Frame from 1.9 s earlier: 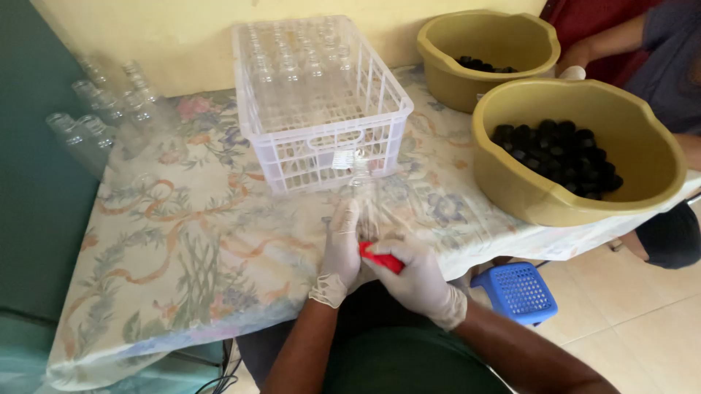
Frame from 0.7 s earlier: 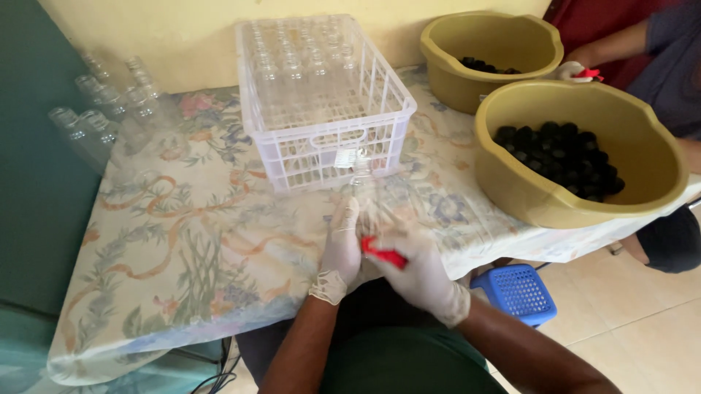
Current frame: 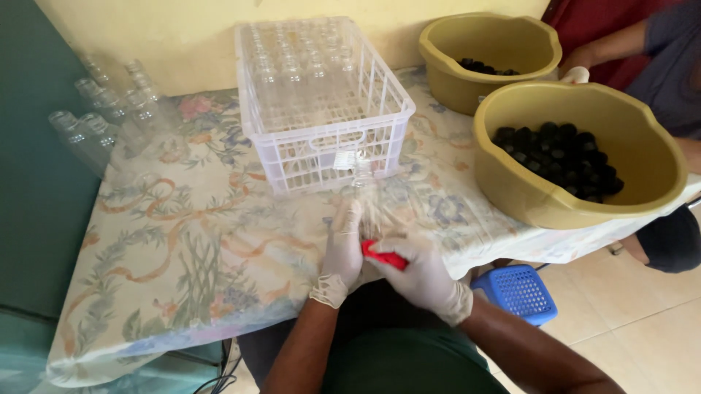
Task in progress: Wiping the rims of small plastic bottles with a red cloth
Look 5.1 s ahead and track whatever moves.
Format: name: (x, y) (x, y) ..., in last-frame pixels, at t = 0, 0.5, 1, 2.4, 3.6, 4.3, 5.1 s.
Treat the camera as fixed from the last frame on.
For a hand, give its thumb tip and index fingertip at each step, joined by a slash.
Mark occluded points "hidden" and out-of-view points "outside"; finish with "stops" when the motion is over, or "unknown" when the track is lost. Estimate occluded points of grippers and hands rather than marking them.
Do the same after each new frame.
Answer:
clear plastic bottle: (366, 209) (357, 214) (357, 218) (324, 216) (311, 216) stops
red cloth: (383, 256) (377, 236) (379, 203) (383, 237) (371, 233) stops
left hand: (362, 203)/(361, 194) (340, 194)/(364, 193) (340, 196)/(370, 205) (322, 203)/(333, 195) (324, 202)/(318, 201) (324, 203)/(313, 200) (321, 191)/(308, 195)
right hand: (364, 260)/(367, 247) (354, 243)/(360, 231) (361, 205)/(363, 197) (373, 234)/(377, 227) (355, 230)/(363, 223) (349, 231)/(356, 221) (357, 230)/(363, 222)

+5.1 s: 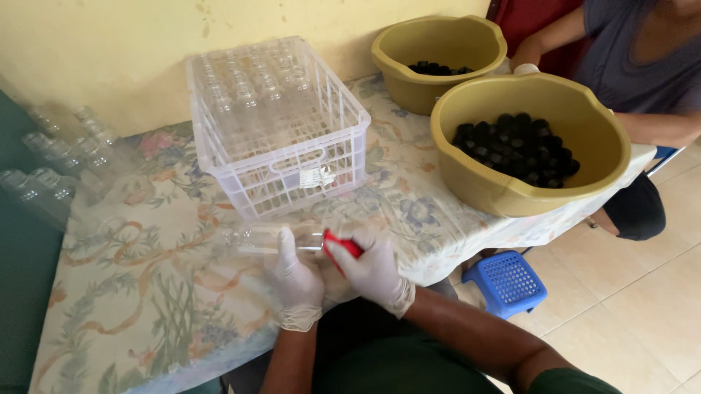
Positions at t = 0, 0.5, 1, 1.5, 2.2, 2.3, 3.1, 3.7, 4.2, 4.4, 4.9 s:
red cloth: (341, 247) (345, 244) (344, 257) (341, 260) (337, 256) (336, 264) (341, 263) stops
left hand: (286, 214)/(276, 219) (296, 213)/(288, 215) (298, 215)/(290, 216) (295, 220)/(285, 217) (298, 220)/(291, 216) (295, 219)/(289, 216) (294, 206)/(285, 216) (300, 208)/(285, 215) (291, 227)/(305, 226) (292, 228)/(293, 227) (293, 214)/(274, 219)
right hand: (328, 246)/(333, 238) (329, 241)/(333, 239) (325, 255)/(329, 249) (329, 256)/(325, 249) (330, 259)/(322, 245) (331, 264)/(322, 251) (329, 251)/(327, 242) (336, 249)/(331, 241) (334, 256)/(320, 248) (339, 245)/(327, 244) (329, 254)/(326, 245)

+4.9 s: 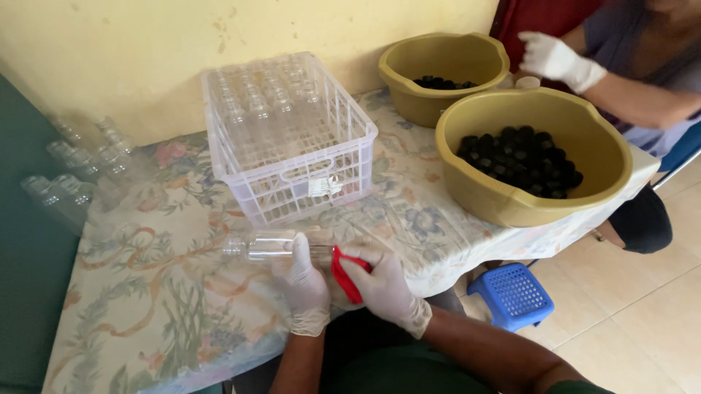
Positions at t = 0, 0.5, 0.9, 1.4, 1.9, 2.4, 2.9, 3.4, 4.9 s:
red cloth: (347, 273) (347, 264) (345, 271) (348, 263) (349, 261) (341, 274) (351, 253) (345, 254) (347, 245)
right hand: (335, 261)/(332, 252) (335, 253)/(332, 243) (334, 262)/(332, 253) (338, 254)/(336, 244) (337, 248)/(334, 237) (327, 263)/(325, 252) (348, 239)/(345, 232) (340, 245)/(339, 235) (338, 237)/(335, 229)

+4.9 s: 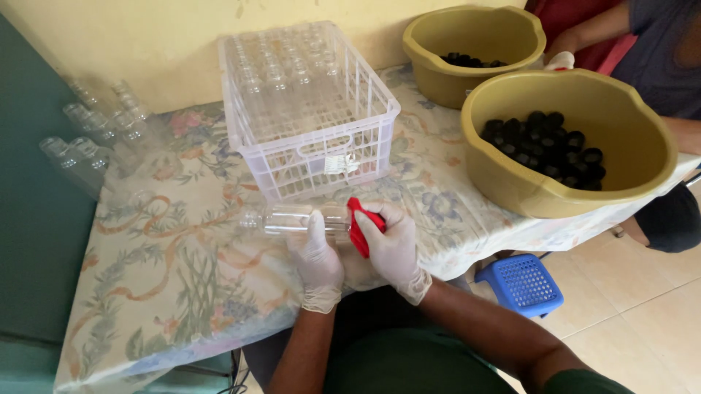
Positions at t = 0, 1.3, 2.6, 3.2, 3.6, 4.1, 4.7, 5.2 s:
red cloth: (363, 225) (363, 226) (358, 237) (361, 240) (359, 244) (358, 244) (360, 237) (362, 239)
right hand: (354, 216)/(352, 208) (354, 219)/(355, 212) (351, 230)/(355, 222) (356, 234)/(358, 227) (352, 238)/(354, 231) (352, 235)/(356, 227) (356, 228)/(359, 222) (348, 240)/(350, 233)

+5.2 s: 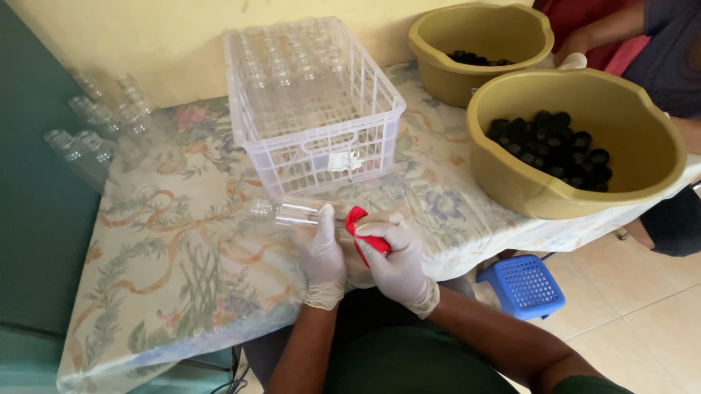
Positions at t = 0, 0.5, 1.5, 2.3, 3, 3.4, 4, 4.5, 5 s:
red cloth: (367, 236) (366, 226) (372, 220) (353, 240) (358, 232) (364, 225) (350, 241) (351, 240) (356, 233)
left hand: (330, 191)/(313, 197) (339, 188)/(313, 191) (337, 193)/(307, 191) (317, 199)/(308, 199) (310, 204)/(301, 196) (312, 204)/(306, 196) (306, 199)/(293, 197) stops
right hand: (353, 237)/(355, 231) (355, 221)/(356, 214) (363, 217)/(364, 206) (344, 246)/(343, 235) (351, 231)/(351, 222) (354, 220)/(354, 211) (340, 246)/(338, 238) (342, 243)/(340, 233) (349, 220)/(347, 212)

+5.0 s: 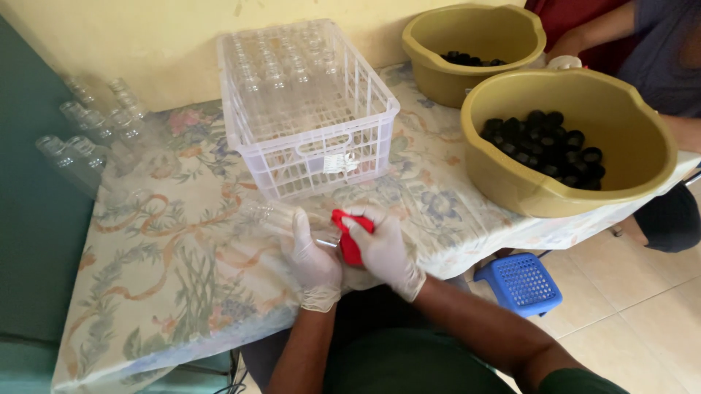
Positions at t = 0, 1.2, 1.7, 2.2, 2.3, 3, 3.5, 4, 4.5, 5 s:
clear plastic bottle: (292, 225) (296, 224) (315, 221) (321, 219) (319, 217) (349, 223) stops
red cloth: (350, 235) (356, 241) (359, 233) (363, 233) (365, 237) (365, 215) (369, 206) (373, 202) stops
left hand: (300, 201)/(287, 200) (302, 209)/(292, 198) (326, 219)/(324, 212) (327, 208)/(316, 201) (329, 204)/(310, 196) (350, 205)/(355, 186) (344, 217)/(353, 211) (352, 221)/(360, 221) (356, 218)/(364, 223) (358, 220)/(363, 220)
right hand: (343, 223)/(341, 214) (343, 228)/(340, 220) (349, 226)/(343, 217) (352, 230)/(345, 221) (354, 229)/(349, 220) (350, 210)/(349, 200) (356, 185)/(351, 179) (358, 188)/(356, 178) (361, 189)/(357, 181) (358, 194)/(355, 190)

